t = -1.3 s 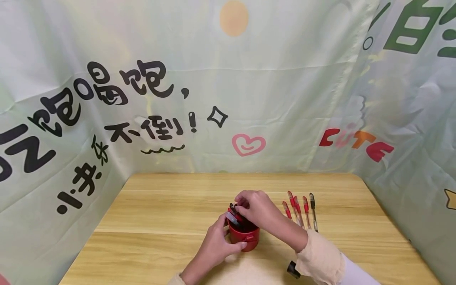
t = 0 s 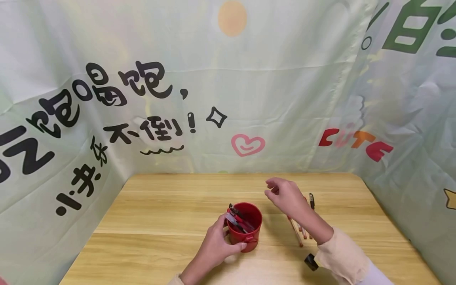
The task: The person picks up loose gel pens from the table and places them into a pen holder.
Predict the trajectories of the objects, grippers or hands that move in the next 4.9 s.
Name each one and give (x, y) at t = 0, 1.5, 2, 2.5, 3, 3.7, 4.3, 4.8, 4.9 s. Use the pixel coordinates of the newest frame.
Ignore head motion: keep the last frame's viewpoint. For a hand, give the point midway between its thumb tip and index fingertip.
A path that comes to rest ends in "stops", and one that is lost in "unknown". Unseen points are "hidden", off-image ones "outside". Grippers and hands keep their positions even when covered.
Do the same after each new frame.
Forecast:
red gel pen: (294, 228) (294, 228) (293, 226) (294, 226) (294, 225) (288, 216) (282, 207) (277, 194) (274, 193)
right hand: (269, 188) (286, 202) (290, 210) (289, 211) (289, 211) (282, 195) (276, 184) (272, 176) (272, 174)

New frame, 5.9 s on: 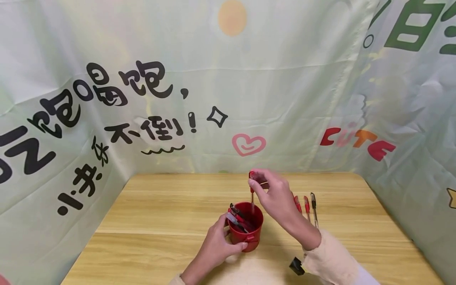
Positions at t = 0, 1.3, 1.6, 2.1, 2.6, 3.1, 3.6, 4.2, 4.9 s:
red gel pen: (252, 193) (244, 206) (243, 209) stops
right hand: (253, 179) (241, 200) (240, 204) (240, 205) (241, 209) (242, 206) (251, 195) (280, 186) (306, 183)

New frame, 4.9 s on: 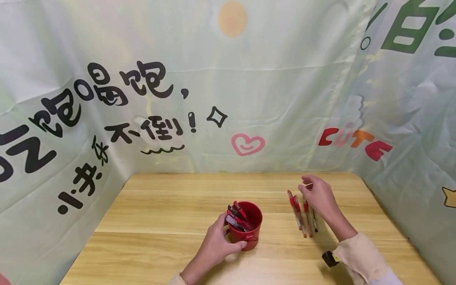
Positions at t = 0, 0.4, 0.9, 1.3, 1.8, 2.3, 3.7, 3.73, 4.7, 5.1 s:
black gel pen: (314, 218) (314, 218) (314, 212) (314, 211) (317, 212) (321, 213) (302, 185) (301, 184) (274, 175) (266, 178)
right hand: (305, 182) (314, 188) (316, 193) (319, 198) (320, 199) (322, 198) (296, 170) (295, 169) (274, 165) (267, 168)

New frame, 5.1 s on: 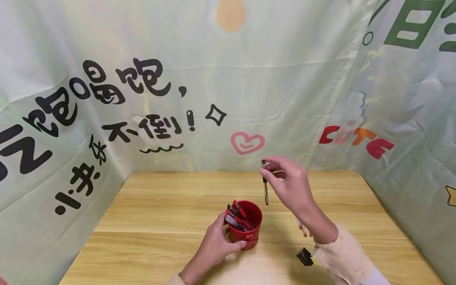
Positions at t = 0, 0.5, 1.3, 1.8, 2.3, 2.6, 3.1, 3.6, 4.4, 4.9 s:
black gel pen: (265, 183) (255, 190) (250, 202) (247, 207) (246, 209) stops
right hand: (267, 167) (256, 177) (247, 192) (244, 200) (243, 203) (242, 203) (242, 204) (242, 206) (243, 207) (247, 202)

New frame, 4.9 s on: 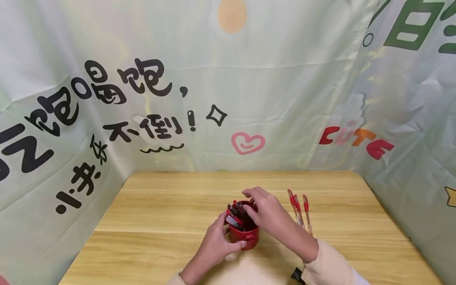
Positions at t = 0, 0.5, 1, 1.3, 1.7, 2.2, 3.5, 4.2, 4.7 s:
red gel pen: (308, 215) (308, 215) (308, 215) (308, 215) (308, 215) (308, 215) (317, 220) (316, 214) (309, 206)
right hand: (247, 202) (263, 192) (285, 182) (297, 181) (305, 183) (310, 191) (313, 203) (314, 198) (304, 181)

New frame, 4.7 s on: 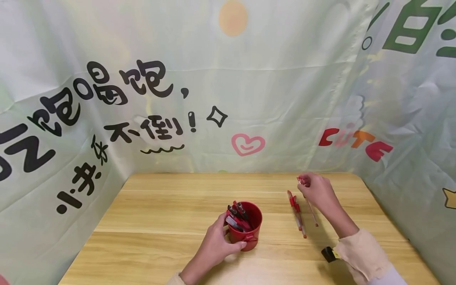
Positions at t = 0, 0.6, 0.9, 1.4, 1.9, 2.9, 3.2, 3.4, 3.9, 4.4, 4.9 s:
red gel pen: (309, 203) (294, 195) (283, 193) (267, 195) (257, 201) (243, 205) (242, 207) (241, 209) (244, 212) stops
right hand: (304, 182) (289, 176) (282, 175) (265, 181) (254, 187) (240, 198) (238, 203) (239, 207) (241, 212) stops

